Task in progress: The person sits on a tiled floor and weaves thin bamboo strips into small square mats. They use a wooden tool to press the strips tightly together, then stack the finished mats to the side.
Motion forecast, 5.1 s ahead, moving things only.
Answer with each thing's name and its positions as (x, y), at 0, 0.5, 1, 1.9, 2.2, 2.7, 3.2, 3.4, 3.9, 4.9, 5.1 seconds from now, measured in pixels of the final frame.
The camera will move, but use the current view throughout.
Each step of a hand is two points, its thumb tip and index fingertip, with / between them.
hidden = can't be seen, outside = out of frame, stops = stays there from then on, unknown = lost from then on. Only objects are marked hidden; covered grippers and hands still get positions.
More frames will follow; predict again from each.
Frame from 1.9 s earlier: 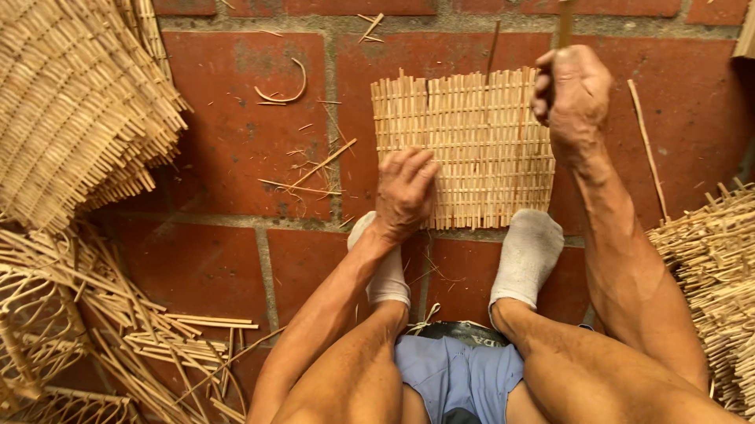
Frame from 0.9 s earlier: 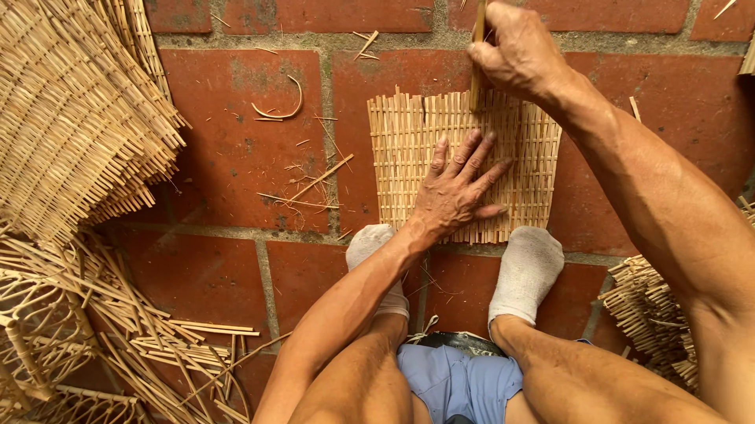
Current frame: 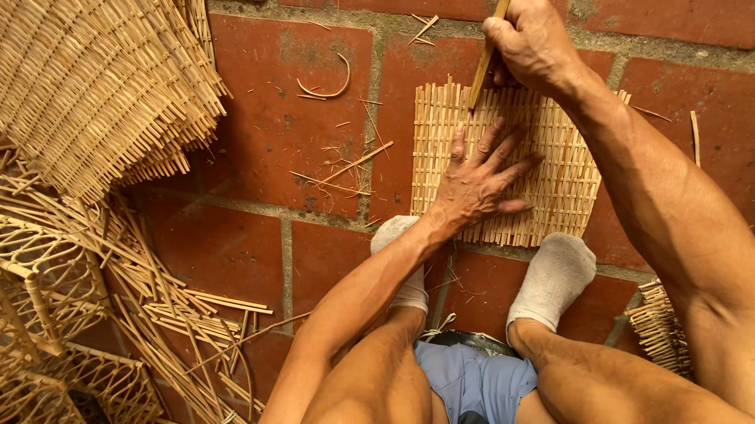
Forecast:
flat bamboo stick tool: (487, 52) (480, 33) (462, 50) (613, 50) (621, 43) (549, 63) (488, 47) (454, 54) (451, 58) (646, 194) (601, 238)
square woven bamboo mat: (511, 165) (511, 165) (510, 165) (501, 169) (501, 168) (497, 171) (505, 167) (505, 168) (503, 168) (490, 176) (489, 174)
left hand: (528, 209)/(540, 153) (527, 210)/(542, 152) (528, 208)/(542, 154) (566, 238)/(587, 176) (566, 237)/(587, 175) (565, 233)/(584, 171) (532, 212)/(541, 151) (532, 214)/(540, 152) (529, 215)/(538, 152) (524, 209)/(531, 154) (502, 149)/(510, 113)
right hand: (500, 14)/(500, 37) outside/(491, 23) (458, 17)/(473, 43) (617, 26)/(619, 48) (633, 3)/(625, 34) (563, 23)/(565, 46) (492, 17)/(496, 41) (454, 21)/(466, 40) (452, 23)/(467, 46) (678, 208)/(660, 194) (608, 260)/(616, 238)

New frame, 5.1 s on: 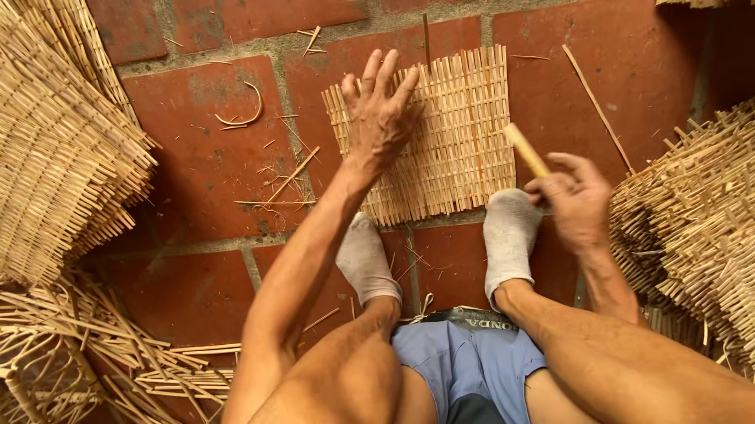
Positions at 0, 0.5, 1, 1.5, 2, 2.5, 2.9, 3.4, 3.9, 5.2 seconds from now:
flat bamboo stick tool: (534, 161) (522, 156) (490, 154) (476, 154) (473, 188) (468, 192) (462, 191) (460, 202) (481, 170) (511, 78)
square woven bamboo mat: (422, 137) (393, 110) (400, 95) (404, 92) (404, 94) (404, 95) (405, 95) (404, 96) (401, 94) (397, 90)
left hand: (426, 110)/(420, 75) (344, 39)/(350, 45) (415, 99)/(406, 56) (418, 93)/(412, 51) (417, 99)/(410, 62) (418, 97)/(412, 62) (421, 95)/(410, 61) (417, 98)/(409, 66) (418, 101)/(411, 62) (449, 67)/(442, 23)
right hand: (546, 177)/(548, 158) (527, 174)/(526, 170) (500, 164)/(503, 158) (490, 166)/(495, 164) (487, 193)/(490, 188) (476, 202)/(482, 200) (471, 198)/(480, 198) (472, 210)/(483, 211) (493, 181)/(497, 177) (526, 83)/(530, 89)

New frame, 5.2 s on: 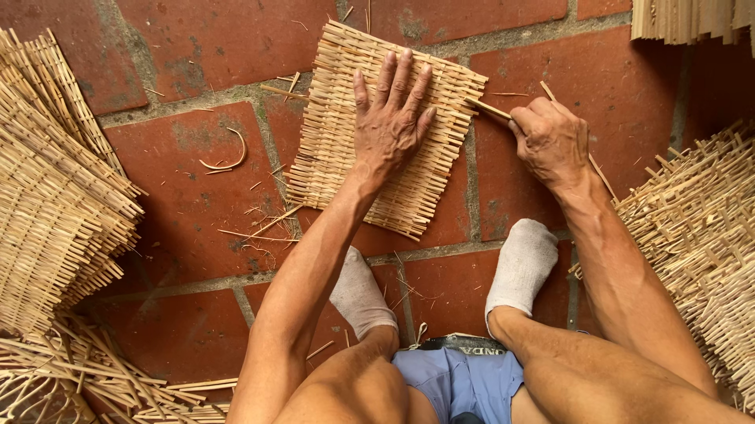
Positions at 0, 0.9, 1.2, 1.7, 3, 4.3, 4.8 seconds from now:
flat bamboo stick tool: (498, 113) (421, 130) (429, 134) (460, 134) (409, 41) outside (503, 173)
square woven bamboo mat: (385, 130) (386, 127) (388, 126) (391, 122) (383, 124) (706, 234) (706, 234)
woven bamboo mat with protruding ribs: (35, 218) (35, 218) (35, 218) (35, 218) (35, 218) (35, 218) outside
left hand: (435, 107)/(426, 64) (387, 93)/(401, 64) (396, 88)/(403, 68) (389, 90)/(405, 71) (344, 233)/(336, 217) (264, 270)/(263, 250) outside
right hand: (513, 118)/(517, 124) (437, 128)/(452, 141) (447, 134)/(453, 135) (455, 135)/(463, 140) (434, 51)/(442, 59) outside (505, 190)/(508, 163)

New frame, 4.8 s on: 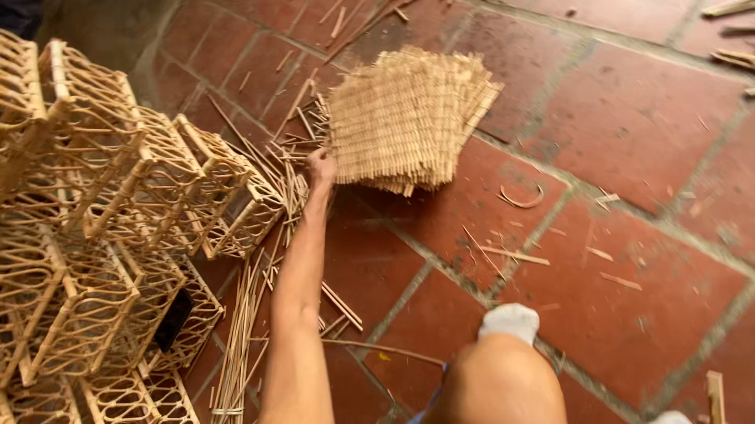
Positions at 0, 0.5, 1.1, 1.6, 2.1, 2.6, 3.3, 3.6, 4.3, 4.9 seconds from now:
flat bamboo stick tool: (716, 398) outside outside outside outside (688, 250) (647, 231) (632, 231) (608, 227) (745, 263)
woven bamboo mat with protruding ribs: (380, 124) (374, 120) (477, 47) (629, 284) (621, 320) (621, 323) (627, 325) (628, 323) (626, 320) (615, 316)
left hand: (332, 151)/(333, 145) (328, 124)/(309, 119) (426, 98)/(428, 87) (527, 268)/(548, 262) (544, 300)/(551, 288) (630, 388)/(661, 343) (624, 373)/(648, 328) (620, 371)/(645, 327) (619, 368)/(648, 324) (645, 398)/(683, 354)

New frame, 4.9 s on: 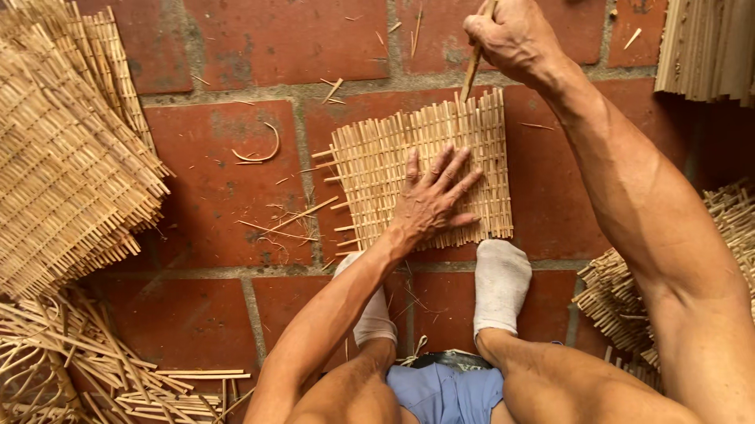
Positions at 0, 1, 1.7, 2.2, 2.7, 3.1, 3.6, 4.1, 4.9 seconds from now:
flat bamboo stick tool: (477, 53) (423, 64) (392, 80) (432, 78) (482, 114) (515, 137) (508, 144) (526, 206) (476, 166)
woven bamboo mat with protruding ribs: (425, 174) (427, 173) (428, 175) (425, 173) (423, 174) (421, 173) (418, 175) (413, 155) (410, 154)
left hand: (480, 221)/(483, 166) (479, 222)/(482, 164) (479, 221)/(483, 165) (478, 223)/(480, 167) (476, 224)/(478, 167) (483, 219)/(478, 158) (464, 193)/(471, 155) (449, 158)/(444, 122) (464, 169)/(475, 139)
right hand: (468, 24)/(478, 49) (414, 38)/(427, 61) (380, 53)/(401, 75) (405, 27)/(425, 57) (488, 110)/(492, 130) (486, 106)/(489, 114) (474, 92)/(465, 90) (540, 226)/(531, 212) (491, 180)/(494, 184)

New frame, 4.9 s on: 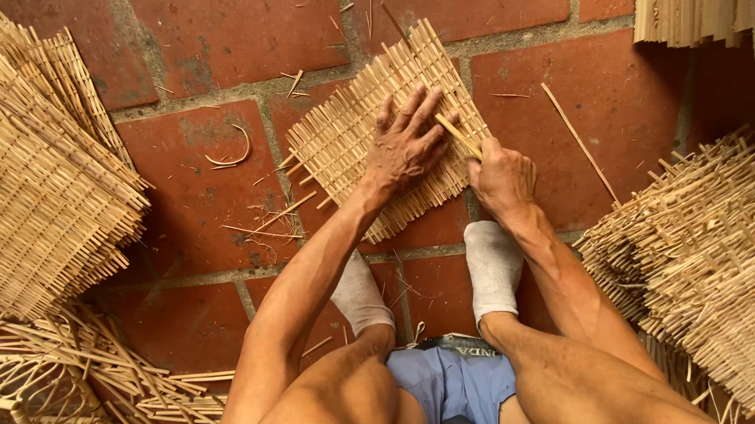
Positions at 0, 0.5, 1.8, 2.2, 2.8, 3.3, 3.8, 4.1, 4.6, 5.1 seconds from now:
flat bamboo stick tool: (464, 139) (467, 131) (527, 167) (493, 199) (456, 230) (449, 223) (452, 228) (446, 221) (464, 219) (474, 214)
left hand: (451, 144)/(457, 110) (455, 137)/(458, 104) (496, 174)/(449, 101) (464, 155)/(448, 99) (442, 150)/(445, 107) (444, 150)/(447, 105) (446, 160)/(448, 110) (445, 158)/(449, 110) (445, 160)/(448, 117) (447, 177)/(448, 118)
right hand: (481, 152)/(484, 156) (473, 150)/(481, 149) (530, 187)/(528, 184) (502, 210)/(499, 205) (463, 242)/(470, 250) (455, 233)/(466, 243) (460, 237)/(473, 250) (452, 232)/(465, 241) (470, 230)/(482, 241) (478, 230)/(485, 238)

